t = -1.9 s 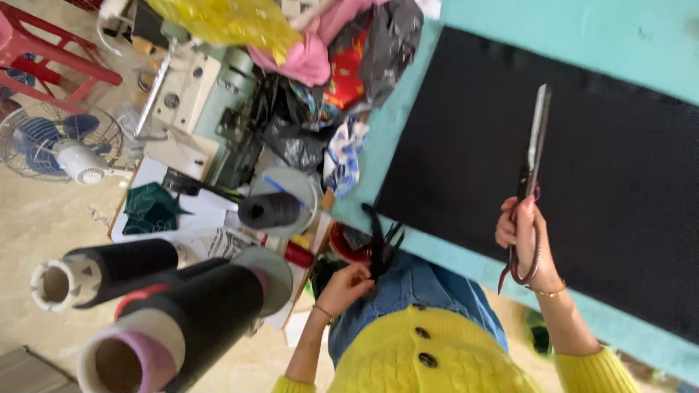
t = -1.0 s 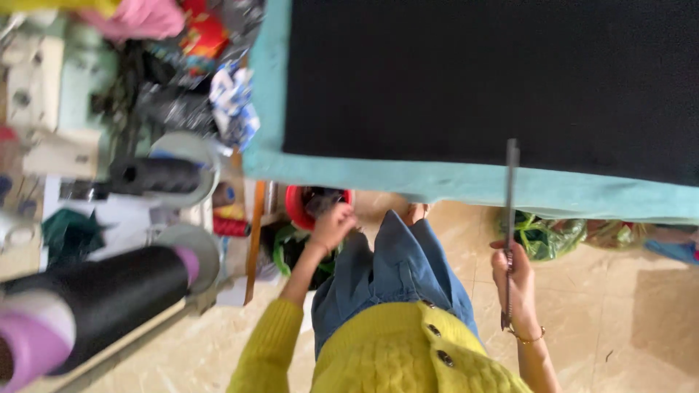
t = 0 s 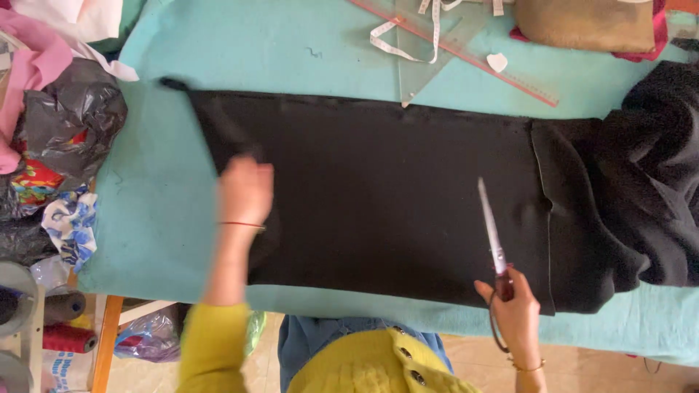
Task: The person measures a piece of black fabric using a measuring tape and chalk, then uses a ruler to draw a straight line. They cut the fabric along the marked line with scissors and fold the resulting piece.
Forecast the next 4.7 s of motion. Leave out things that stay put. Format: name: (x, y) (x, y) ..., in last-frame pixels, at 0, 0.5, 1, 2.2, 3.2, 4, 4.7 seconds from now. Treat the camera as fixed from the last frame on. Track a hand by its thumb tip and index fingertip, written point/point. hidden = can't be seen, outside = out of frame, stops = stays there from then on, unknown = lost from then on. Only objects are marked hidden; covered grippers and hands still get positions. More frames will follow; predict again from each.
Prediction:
large tailor's scissors: (499, 264) (565, 151) (582, 124) stops
cut black fabric piece: (388, 199) (436, 206) (465, 207) (423, 250) (413, 261) (360, 47) (311, 171)
left hand: (264, 170)/(259, 173) (386, 203)/(378, 179) (429, 205)/(422, 182) (371, 263)/(395, 264) (353, 249)/(350, 220) (147, 78)/(148, 67) (188, 222)/(178, 210)
right hand: (479, 284)/(502, 272) (546, 172)/(570, 161) (575, 150)/(598, 123) (471, 273)/(492, 261) (455, 272)/(429, 257) unknown

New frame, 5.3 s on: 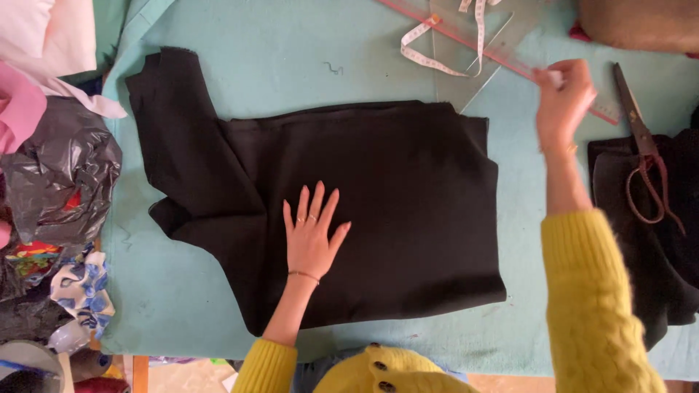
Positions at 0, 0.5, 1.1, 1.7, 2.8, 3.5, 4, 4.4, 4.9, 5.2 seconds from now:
cut black fabric piece: (333, 213) (333, 213) (333, 213) (337, 236) (320, 257) (320, 257) (329, 249) (312, 13) outside outside
white tailor's chalk: (555, 79) (387, 213) (453, 227) (412, 174) (377, 221) (526, 174) stops
left hand: (348, 225)/(337, 191) (323, 198)/(315, 170) (313, 188)/(293, 161) (310, 167)/(304, 159) (323, 265)/(331, 242) (211, 248)/(197, 242) (267, 229)/(268, 218) outside (346, 265)/(343, 234) (376, 270)/(376, 238)
right hand: (530, 79)/(537, 80) (398, 213)/(394, 219) (449, 221)/(450, 222) (411, 182)/(417, 177) (374, 232)/(376, 221) (518, 206)/(539, 189) (438, 275)/(425, 262) (429, 57)/(433, 39) (604, 260)/(629, 253) (639, 235)/(665, 228)

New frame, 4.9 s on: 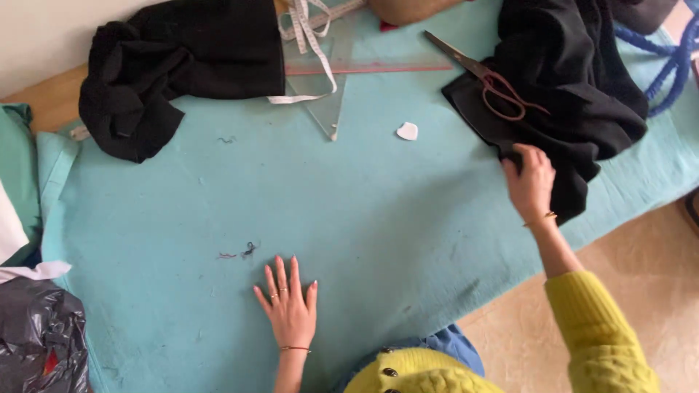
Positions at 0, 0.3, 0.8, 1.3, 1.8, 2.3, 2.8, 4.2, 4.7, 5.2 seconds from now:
large tailor's scissors: (482, 73) (482, 73) (471, 73) (513, 79) (406, 41) (398, 34) stops
long black fabric length: (562, 93) (562, 93) (562, 93) (562, 93) (562, 93) (562, 93) (562, 93) (545, 107) (371, 239) (323, 282)
white tailor's chalk: (407, 132) (407, 132) (407, 132) (407, 132) (400, 136) (365, 64) (361, 68) stops
left hand: (313, 283)/(294, 258) (340, 272)/(322, 246) (408, 206)/(385, 186) (415, 142)/(395, 128) (412, 140)/(395, 132) (385, 75)/(359, 60) (523, 208)/(496, 204) (511, 219)/(504, 206) unknown
right hand: (501, 161)/(510, 145) (514, 129)/(525, 114) (496, 112)/(504, 85) (535, 108)/(538, 86) (437, 55)/(433, 34) (453, 43)/(449, 17) (607, 130)/(612, 117) (601, 160)/(560, 159) (524, 192)/(476, 196) (479, 142)/(478, 128)

